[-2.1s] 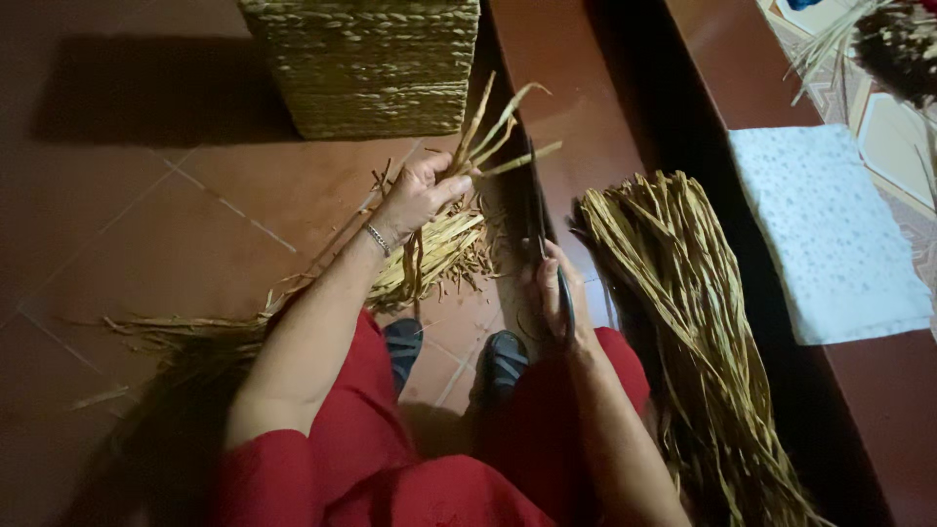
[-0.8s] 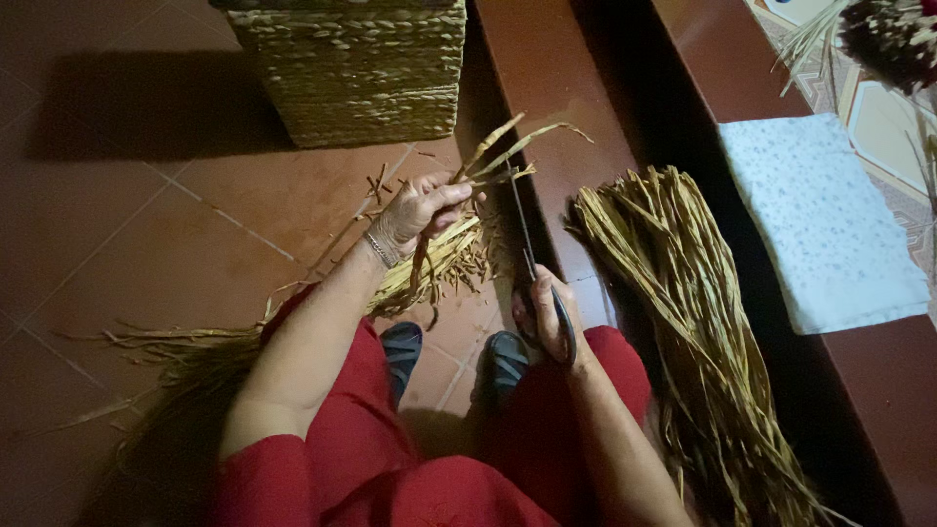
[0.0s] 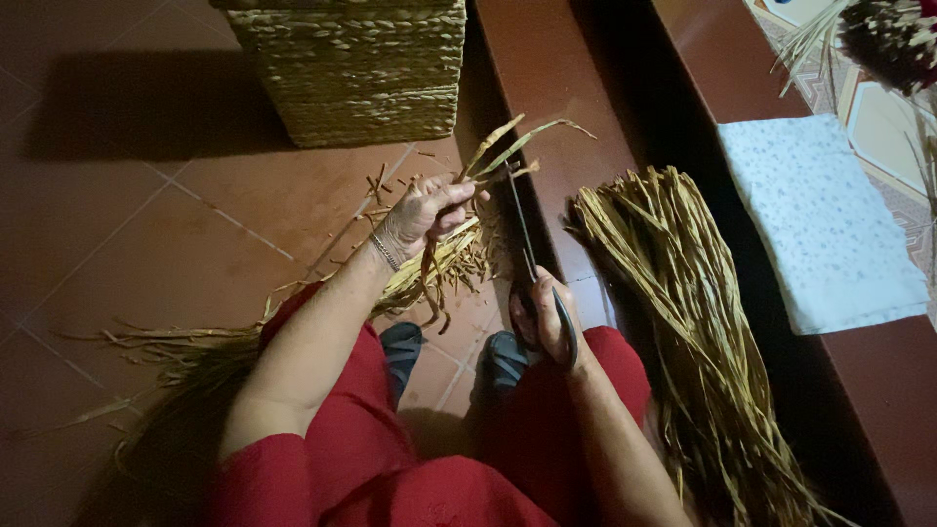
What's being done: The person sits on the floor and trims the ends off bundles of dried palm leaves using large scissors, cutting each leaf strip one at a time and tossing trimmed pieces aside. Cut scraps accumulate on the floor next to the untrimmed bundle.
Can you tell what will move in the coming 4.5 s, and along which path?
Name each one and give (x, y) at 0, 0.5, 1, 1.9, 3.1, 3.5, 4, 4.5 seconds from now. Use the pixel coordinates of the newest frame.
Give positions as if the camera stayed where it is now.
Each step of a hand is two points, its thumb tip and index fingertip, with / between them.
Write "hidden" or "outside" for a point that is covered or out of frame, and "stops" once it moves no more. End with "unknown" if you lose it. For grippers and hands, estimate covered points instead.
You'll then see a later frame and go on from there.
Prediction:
large black scissors: (531, 268) (524, 262) (518, 211) (516, 212) (567, 157) (547, 167) (592, 158) (783, 305)
small bunch of dried leaf strips: (447, 205) (439, 198) (423, 164) (425, 169) (480, 163) (497, 185) (509, 190) (616, 247)
left hand: (467, 186)/(484, 200) (461, 178)/(476, 193) (442, 151)/(453, 171) (452, 162)/(461, 166) (497, 157)/(514, 144) (500, 192)/(509, 147) (489, 221)/(508, 181) (508, 202)/(515, 200)
right hand: (546, 278)/(521, 293) (532, 274)/(513, 294) (549, 219)/(501, 215) (535, 215)/(497, 220) (529, 170)/(545, 154) (515, 176)/(531, 161) (542, 166)/(562, 151) (738, 279)/(740, 279)

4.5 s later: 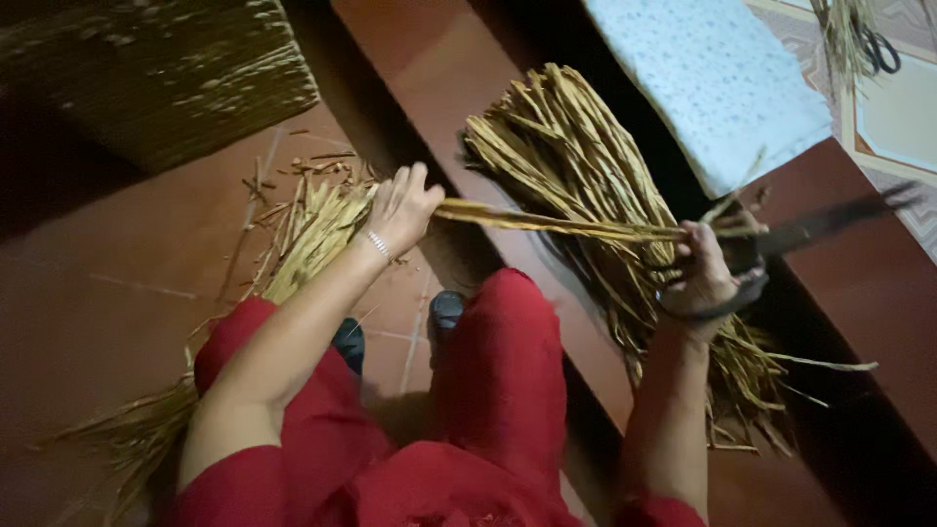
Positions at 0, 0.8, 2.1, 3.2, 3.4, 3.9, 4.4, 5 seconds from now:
large black scissors: (764, 244) (775, 364) (542, 141) (470, 155) (476, 142) (476, 129) (499, 126) (436, 143)
small bunch of dried leaf strips: (564, 225) (649, 239) hidden hidden hidden hidden hidden hidden
small bunch of dried leaf strips: hidden hidden hidden (321, 208) (347, 187) (375, 191) (386, 209) (370, 191)
left hand: (427, 206)/(434, 201) (584, 165)/(585, 167) (292, 228)/(296, 229) (331, 206)/(327, 197) (360, 188)/(363, 172) (371, 209)/(378, 193) (375, 227)/(382, 218) (385, 154)/(392, 157)
right hand: (707, 227)/(709, 226) (747, 333)/(764, 334) (572, 143)/(527, 126) (436, 169)/(447, 150) (420, 168)/(447, 137) (435, 149)/(439, 148) (450, 142)/(465, 142) (389, 181)/(410, 142)

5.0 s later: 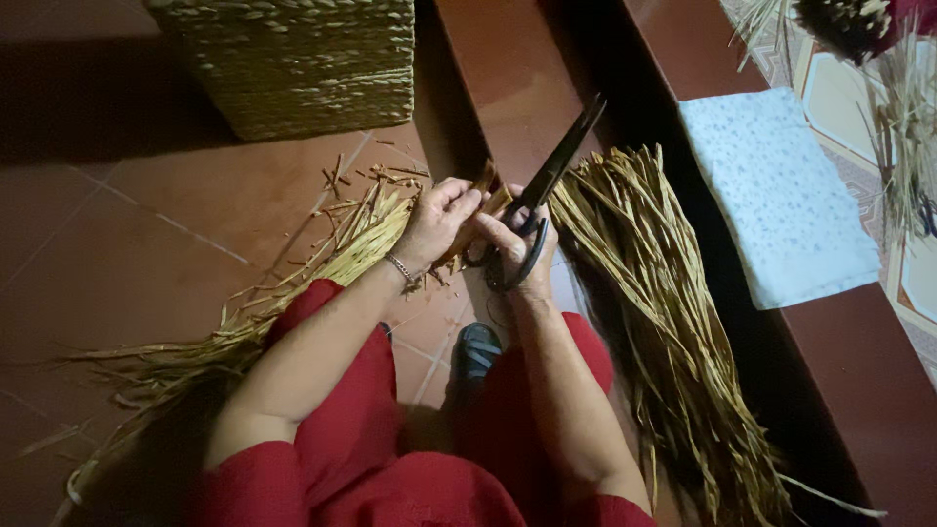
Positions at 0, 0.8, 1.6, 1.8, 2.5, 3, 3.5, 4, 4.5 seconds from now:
large black scissors: (531, 199) (491, 233) (483, 240) (483, 234) (485, 232) (478, 232) (480, 233) (510, 218) (527, 210)
small bunch of dried leaf strips: (457, 222) (417, 201) (418, 209) (423, 211) (429, 212) (430, 216) (430, 221) (437, 221) (446, 242)
left hand: (480, 195)/(483, 198) (447, 164)/(446, 167) (446, 185)/(451, 177) (451, 189)/(450, 191) (443, 171)/(446, 170) (444, 179)/(443, 178) (452, 187)/(450, 184) (453, 190)/(464, 187) (469, 206)/(480, 206)
right hand: (480, 220)/(507, 191) (475, 243)/(486, 228) (466, 245)/(488, 221) (468, 243)/(487, 222) (476, 238)/(479, 228) (478, 240)/(472, 226) (476, 243)/(471, 236) (466, 238)/(490, 211) (479, 228)/(507, 199)

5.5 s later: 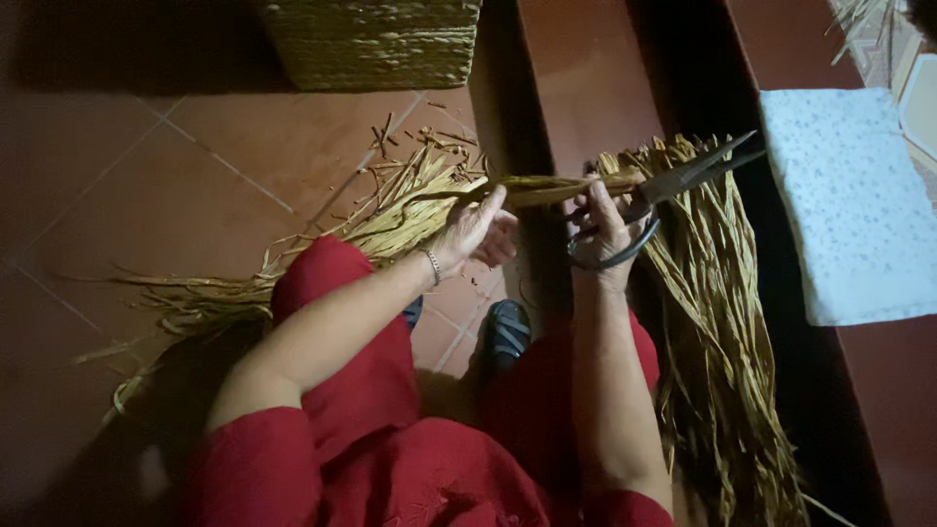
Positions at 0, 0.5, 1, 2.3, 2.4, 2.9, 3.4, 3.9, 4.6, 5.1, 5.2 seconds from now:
large black scissors: (644, 196) (586, 223) (551, 312) (541, 267) (568, 257) (576, 252) (581, 243) (595, 249) (611, 230) (851, 328) (884, 368)
small bunch of dried leaf strips: (505, 192) (445, 185) (396, 174) (427, 177) (435, 182) (458, 203) (457, 205) (460, 213) (523, 249) (646, 266) (673, 286)
left hand: (494, 187)/(506, 214) (385, 94)/(399, 101) (327, 65)/(344, 70) (464, 131)/(474, 147) (475, 141)/(482, 156) (504, 181)/(506, 196) (504, 180)/(508, 197) (509, 197)/(497, 217) (551, 235)/(558, 199) (498, 276)/(499, 267) (490, 271)/(493, 262)
right hand: (598, 183)/(607, 176) (548, 260)/(556, 226) (563, 298)/(546, 302) (544, 282)/(537, 289) (563, 279)/(547, 284) (591, 256)/(551, 256) (588, 257)/(578, 239) (600, 255)/(576, 259) (561, 235)/(589, 220) (825, 295)/(825, 288) (868, 331)/(862, 320)

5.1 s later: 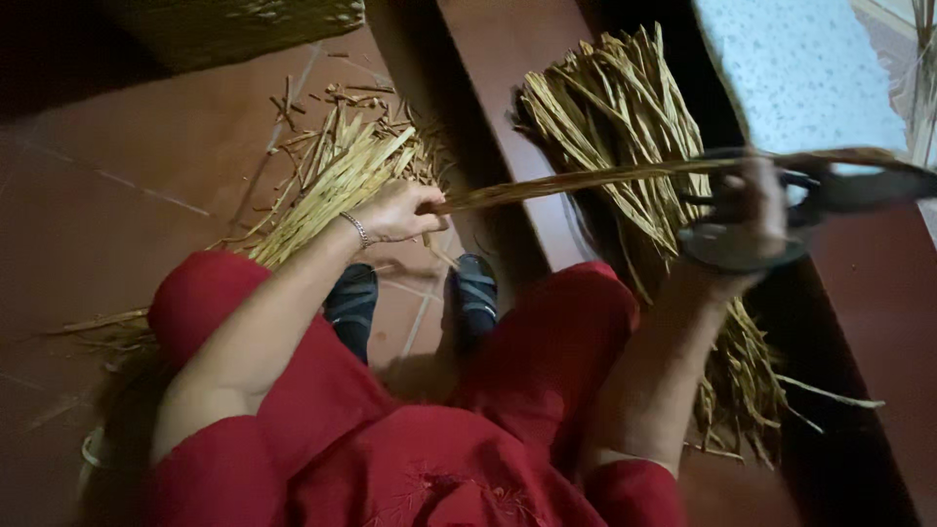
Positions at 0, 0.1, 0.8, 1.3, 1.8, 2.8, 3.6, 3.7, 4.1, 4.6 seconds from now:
large black scissors: (798, 198) (835, 231) (814, 491) (787, 487) (774, 515) (611, 157) (573, 161) (571, 155) (534, 140) (541, 115)
small bunch of dried leaf strips: (586, 180) (618, 195) (690, 299) (678, 293) hidden hidden hidden hidden hidden hidden
small bunch of broad dried leaf strips: hidden hidden hidden hidden hidden hidden (343, 182) (349, 162) (397, 138) (420, 163)
left hand: (439, 226)/(439, 216) (431, 223)/(431, 213) (626, 125)/(627, 110) (627, 169)/(637, 160) (583, 134)/(606, 124) (394, 216)/(365, 192) (360, 176)/(355, 172) (359, 161)/(356, 153) (426, 132)/(420, 117) (439, 154)/(439, 143)
right hand: (768, 168)/(768, 161) (815, 196)/(809, 185) (824, 451)/(820, 443) (794, 459)/(778, 442) (839, 479)/(809, 446) (657, 161)/(582, 169) (591, 151)/(543, 160) (567, 151)/(543, 157) (487, 153)/(512, 116) (482, 128)/(503, 126)

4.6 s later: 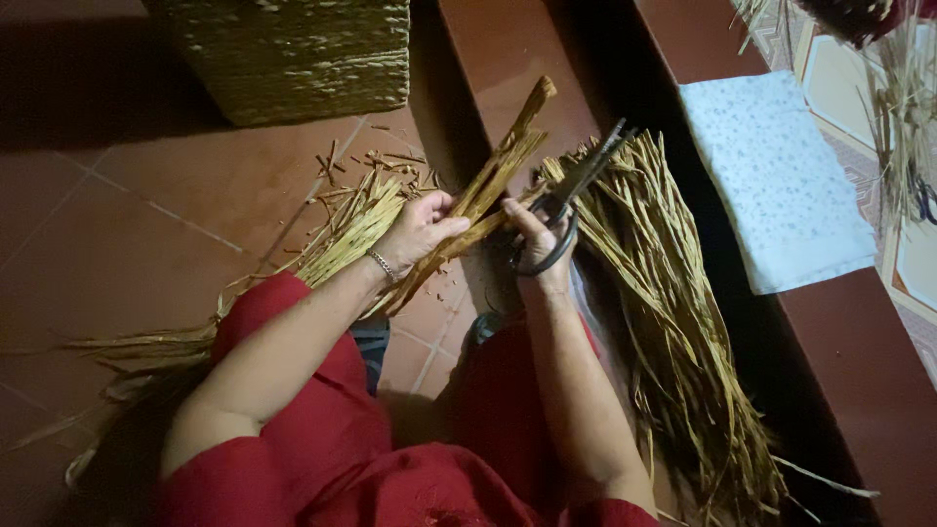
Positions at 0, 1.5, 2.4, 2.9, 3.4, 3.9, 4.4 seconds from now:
large black scissors: (561, 198) (504, 206) (520, 204) (544, 203) (549, 202) (550, 203) (543, 205)
small bunch of broad dried leaf strips: (451, 227) (404, 202) (417, 216) (428, 230) (434, 232) (440, 237) (452, 223)
left hand: (468, 221)/(467, 212) (430, 194)/(420, 188) (438, 197)/(434, 201) (440, 212)/(446, 217) (447, 228)/(448, 233) (453, 236)/(460, 216) (450, 237)/(466, 193)
right hand: (510, 203)/(528, 203) (512, 212)/(485, 209) (511, 203)/(495, 202) (493, 210)/(509, 207) (504, 214)/(528, 186) (499, 209)/(530, 194) (497, 214)/(523, 188)

